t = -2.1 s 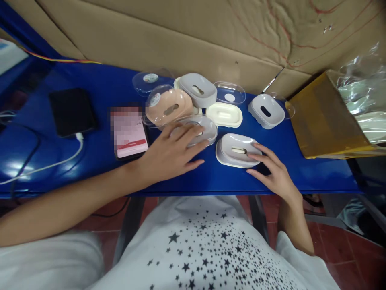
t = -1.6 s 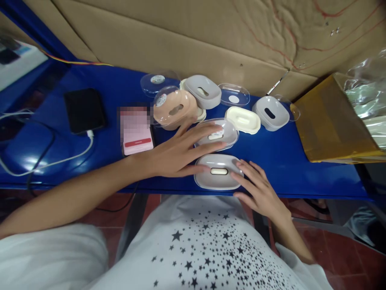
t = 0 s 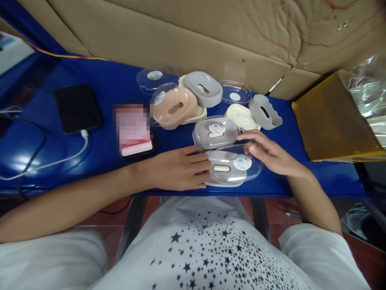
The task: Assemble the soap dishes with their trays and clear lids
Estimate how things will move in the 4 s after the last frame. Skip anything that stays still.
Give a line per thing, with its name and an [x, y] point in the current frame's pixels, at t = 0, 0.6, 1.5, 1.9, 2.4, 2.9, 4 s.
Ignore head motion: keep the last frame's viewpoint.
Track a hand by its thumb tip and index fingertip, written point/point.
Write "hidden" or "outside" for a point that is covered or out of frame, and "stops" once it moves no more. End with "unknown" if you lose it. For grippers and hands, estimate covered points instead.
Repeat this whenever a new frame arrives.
gray soap dish with clear lid: [215, 133] [215, 133] [215, 133] [216, 129] [273, 150] [295, 139] [295, 139]
gray soap dish on cream tray: [223, 168] [222, 169] [219, 167] [216, 166] [215, 166] [207, 131] [218, 124]
clear lid with sticker: [236, 164] [224, 166] [220, 164] [218, 164] [217, 165] [208, 128] [219, 121]
gray soap dish: [265, 111] [265, 111] [265, 111] [265, 111] [265, 111] [265, 111] [262, 142]
cream soap tray: [242, 118] [242, 118] [242, 118] [242, 118] [242, 118] [243, 123] [210, 158]
left hand: [208, 183]/[203, 174] [207, 182]/[212, 172] [207, 179]/[209, 172] [201, 180]/[206, 173] [202, 178]/[206, 171] [196, 140]/[201, 137] [204, 168]/[228, 172]
right hand: [252, 151]/[240, 138] [237, 188]/[226, 160] [230, 184]/[222, 168] [236, 154]/[228, 136] [276, 166]/[278, 148] [248, 137]/[244, 132] [280, 148]/[277, 147]

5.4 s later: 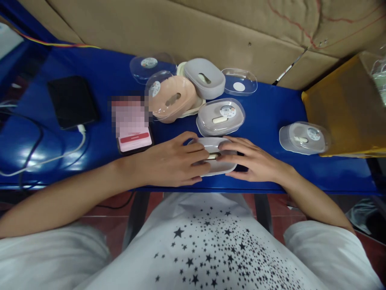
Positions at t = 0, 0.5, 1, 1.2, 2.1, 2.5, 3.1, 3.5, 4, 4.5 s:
gray soap dish on cream tray: [221, 118] [221, 118] [221, 118] [221, 118] [221, 118] [221, 118] [221, 118] [243, 99] [245, 91] [245, 91]
clear lid with sticker: [223, 114] [223, 114] [223, 114] [223, 114] [223, 114] [223, 114] [223, 114] [245, 95] [247, 88] [247, 88]
gray soap dish: [213, 156] [214, 155] [213, 155] [212, 161] [215, 157] [212, 157] [256, 143] [270, 122] [273, 114] [273, 114]
clear lid with sticker: [239, 81] [239, 81] [259, 63] [254, 113] [216, 153] [213, 153] [258, 140] [272, 118] [276, 111] [276, 111]
peach soap dish: [172, 99] [172, 99] [172, 99] [172, 99] [172, 99] [172, 99] [174, 95] [182, 100] [195, 115] [195, 115]
clear lid with sticker: [165, 94] [165, 94] [165, 94] [165, 94] [165, 94] [165, 94] [164, 92] [173, 97] [168, 90] [214, 140]
left hand: [202, 174]/[204, 170] [204, 175]/[204, 170] [207, 172]/[217, 159] [210, 158]/[228, 154] [201, 171]/[211, 164] [198, 172]/[216, 163] [179, 107]/[171, 81] [183, 115]/[182, 88] [166, 88]/[179, 82] [209, 167]/[223, 165]
right hand: [228, 172]/[218, 161] [259, 124]/[244, 110] [274, 73]/[267, 80] [288, 93]/[267, 103] [229, 171]/[213, 153] [224, 174]/[209, 158] [233, 158]/[222, 135] [248, 131]/[244, 113] [241, 135]/[241, 104] [235, 157]/[227, 139]

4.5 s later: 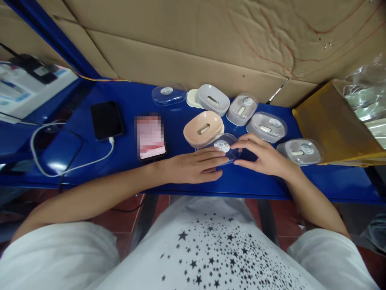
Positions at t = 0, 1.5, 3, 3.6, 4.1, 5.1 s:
peach soap dish: [203, 129] [203, 128] [218, 139] [218, 140] [217, 141] [233, 121]
cream soap tray: [220, 133] [220, 133] [220, 133] [220, 133] [220, 133] [203, 132]
left hand: [214, 172]/[226, 170] [204, 144]/[206, 125] [210, 156]/[212, 152] [210, 157]/[212, 152] [210, 157]/[213, 153] [208, 148]/[215, 130]
right hand: [236, 163]/[229, 148] [232, 168]/[223, 146] [234, 155]/[225, 134] [234, 155]/[224, 136] [234, 156]/[224, 137] [245, 142]/[242, 125]

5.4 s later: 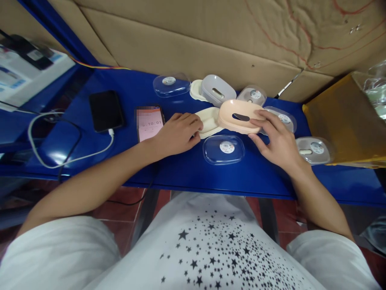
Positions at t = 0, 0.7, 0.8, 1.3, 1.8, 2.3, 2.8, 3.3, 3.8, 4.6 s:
peach soap dish: [241, 117] [233, 125] [231, 126] [222, 126] [215, 129] [221, 138] [221, 141] [221, 142] [222, 146] [221, 148]
clear lid with sticker: [224, 149] [224, 149] [224, 149] [224, 149] [230, 166] [233, 138] [223, 138] [221, 139] [223, 143] [222, 146]
cream soap tray: [206, 122] [199, 114] [203, 118] [213, 138] [215, 142] hidden hidden hidden hidden hidden
left hand: [196, 132]/[201, 132] [192, 130]/[194, 127] [192, 134]/[196, 129] [204, 144]/[209, 118] [207, 147]/[207, 130] [209, 155]/[216, 131] [216, 163]/[217, 114] [215, 164]/[219, 122] [214, 169]/[219, 129] [213, 166]/[226, 135]
right hand: [251, 135]/[248, 121] [245, 142]/[243, 129] [245, 142]/[242, 129] [237, 142]/[228, 131] [244, 180]/[229, 155] [242, 161]/[239, 133] [232, 158]/[229, 131] [229, 161]/[224, 134] [231, 165]/[229, 135] [231, 168]/[227, 129]

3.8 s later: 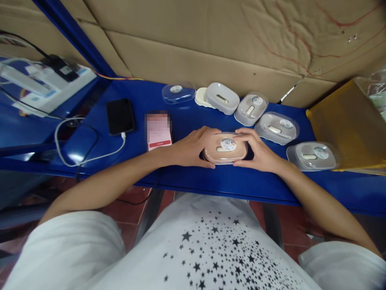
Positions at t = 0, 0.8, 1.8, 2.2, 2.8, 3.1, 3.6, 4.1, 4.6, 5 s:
peach soap dish: [224, 149] [223, 152] [218, 154] [218, 150] [222, 157] [221, 157] [269, 140] [276, 141] stops
clear lid with sticker: [226, 147] [225, 149] [220, 151] [219, 147] [224, 155] [223, 154] [272, 138] [278, 139] stops
gray soap dish: [222, 97] [222, 97] [222, 97] [222, 97] [222, 97] [222, 97] [224, 97] [226, 124] [231, 134] [223, 140]
cream soap tray: [202, 97] [202, 97] [202, 97] [202, 97] [202, 97] [202, 97] [204, 93] [204, 118] [212, 144] [217, 154]
left hand: [217, 172]/[222, 133] [215, 169]/[229, 139] [215, 167]/[228, 140] [213, 169]/[227, 136] [217, 174]/[230, 143] [217, 172]/[231, 143] [211, 121]/[216, 99] [213, 141]/[218, 130] [210, 153]/[219, 121] [212, 157]/[219, 131]
right hand: [233, 168]/[232, 139] [233, 171]/[230, 133] [228, 174]/[225, 140] [227, 168]/[221, 143] [223, 174]/[222, 150] [223, 171]/[217, 152] [249, 151]/[251, 134] [235, 153]/[235, 134] [240, 148]/[231, 141] [234, 153]/[222, 148]

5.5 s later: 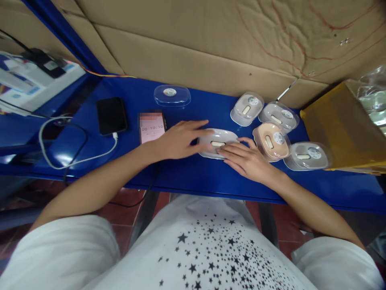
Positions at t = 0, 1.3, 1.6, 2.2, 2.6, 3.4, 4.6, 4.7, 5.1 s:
peach soap dish: [271, 142] [271, 142] [271, 142] [271, 142] [271, 142] [271, 142] [269, 140] [265, 140] [237, 139]
clear lid with sticker: [273, 139] [273, 139] [273, 139] [273, 139] [273, 139] [273, 139] [272, 137] [268, 137] [239, 136]
gray soap dish: [218, 143] [216, 150] [216, 150] [217, 143] [218, 140] [218, 140] [180, 99] [174, 96] [178, 100]
clear lid with sticker: [172, 95] [216, 146] [216, 147] [218, 140] [219, 137] [219, 137] [179, 95] [173, 93] [178, 96]
left hand: [209, 142]/[213, 128] [213, 164]/[216, 138] [212, 164]/[219, 137] [210, 159]/[217, 140] [211, 154]/[215, 137] [210, 152]/[213, 144] [188, 114]/[182, 100] [186, 113]/[180, 96] [186, 109]/[180, 97]
right hand: [226, 160]/[214, 153] [227, 167]/[219, 148] [226, 167]/[219, 145] [231, 159]/[225, 141] [231, 156]/[225, 138] [230, 155]/[225, 138] [260, 135]/[268, 126] [256, 138]/[265, 127] [237, 152]/[235, 134]

